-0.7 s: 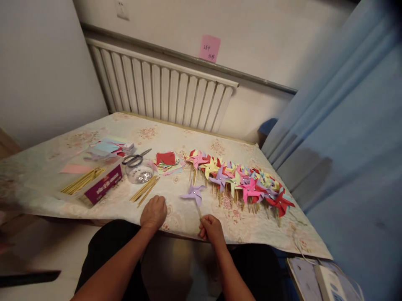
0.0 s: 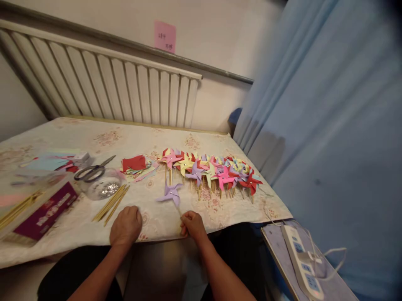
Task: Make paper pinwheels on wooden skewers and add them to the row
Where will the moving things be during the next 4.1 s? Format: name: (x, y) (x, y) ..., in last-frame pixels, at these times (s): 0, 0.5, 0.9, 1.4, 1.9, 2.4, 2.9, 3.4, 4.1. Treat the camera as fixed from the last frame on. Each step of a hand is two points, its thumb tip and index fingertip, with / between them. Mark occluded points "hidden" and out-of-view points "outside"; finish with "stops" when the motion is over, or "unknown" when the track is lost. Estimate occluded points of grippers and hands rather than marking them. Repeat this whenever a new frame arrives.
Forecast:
purple paper pinwheel on a skewer: (172, 196) (173, 194) (176, 192) (179, 192) (179, 193) (179, 193) (180, 193) (179, 192) (176, 196)
left hand: (139, 212)/(137, 216) (139, 210)/(138, 215) (139, 210)/(138, 214) (166, 210)/(167, 214) (182, 213)/(182, 217) (182, 212)/(182, 218) (182, 212)/(182, 218) (182, 213)/(182, 218) (183, 217)/(183, 220)

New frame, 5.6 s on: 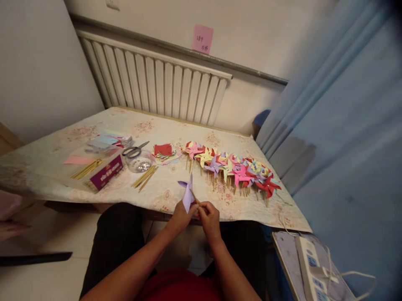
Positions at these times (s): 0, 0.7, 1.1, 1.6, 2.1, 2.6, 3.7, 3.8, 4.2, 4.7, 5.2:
purple paper pinwheel on a skewer: (188, 194) (187, 187) (192, 177) (188, 169) (186, 169) (185, 169) (183, 170) (182, 171) (176, 171) stops
left hand: (197, 205)/(198, 203) (198, 204)/(197, 204) (194, 196)/(191, 198) (189, 186)/(187, 189) (186, 183)/(185, 185) (186, 182)/(184, 185) (166, 164)/(168, 165) (166, 164)/(168, 165) (170, 167)/(172, 165) stops
right hand: (198, 207)/(197, 208) (196, 207)/(196, 210) (190, 198)/(191, 202) (186, 189)/(186, 193) (183, 188)/(184, 192) (183, 188)/(184, 191) (182, 189)/(185, 191) stops

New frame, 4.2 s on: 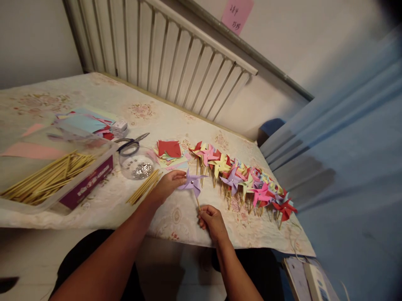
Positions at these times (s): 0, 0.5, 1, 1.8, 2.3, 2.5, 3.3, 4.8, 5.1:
left hand: (189, 181)/(187, 175) (189, 181)/(190, 177) (189, 180)/(189, 179) (189, 180)/(189, 179) (190, 184)/(190, 179) (189, 180)/(189, 178) (182, 174)/(182, 179) (185, 183)/(183, 188) (183, 178)/(183, 183)

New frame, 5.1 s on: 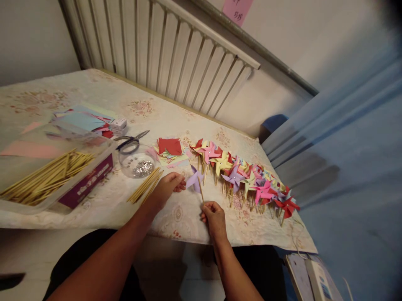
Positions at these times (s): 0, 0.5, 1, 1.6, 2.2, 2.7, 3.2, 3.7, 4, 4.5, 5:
left hand: (184, 176)/(184, 182) (186, 183)/(186, 175) (185, 183)/(186, 176) (184, 183)/(186, 173) (184, 183)/(187, 174) (185, 182)/(187, 174) (180, 173)/(182, 178) (197, 189)/(195, 192) (198, 189)/(196, 192) (200, 189)/(197, 194) (201, 188)/(196, 194)

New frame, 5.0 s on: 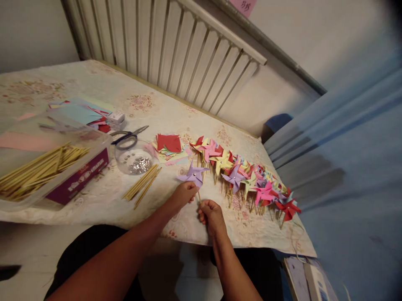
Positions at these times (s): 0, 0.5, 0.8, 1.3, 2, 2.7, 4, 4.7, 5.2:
left hand: (200, 188)/(194, 194) (200, 187)/(194, 193) (200, 188)/(194, 193) (199, 187)/(194, 186) (186, 179)/(186, 174) (187, 180)/(186, 175) (186, 182)/(182, 171) (172, 185)/(175, 181) (146, 187)/(145, 186)

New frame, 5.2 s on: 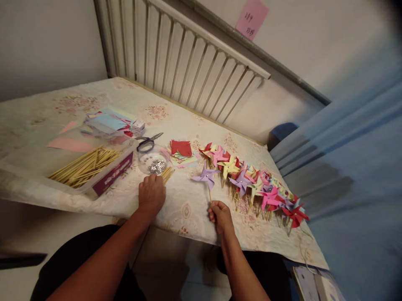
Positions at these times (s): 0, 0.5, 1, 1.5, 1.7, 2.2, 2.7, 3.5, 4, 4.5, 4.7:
purple paper pinwheel on a skewer: (207, 177) (206, 177) (207, 178) (207, 177) (205, 177) (205, 176) (207, 176) (224, 161) stops
left hand: (163, 186)/(161, 184) (160, 184)/(159, 183) (189, 192)/(188, 195) (210, 197)/(208, 199) (212, 198)/(209, 200) (212, 196)/(208, 199) (212, 195)/(208, 198) (210, 196)/(207, 199) stops
right hand: (211, 204)/(211, 207) (210, 204)/(211, 207) (211, 203)/(211, 207) (211, 203)/(211, 205) (211, 202)/(211, 205) (211, 204)/(210, 204) (208, 201)/(209, 206) (223, 187)/(218, 188) stops

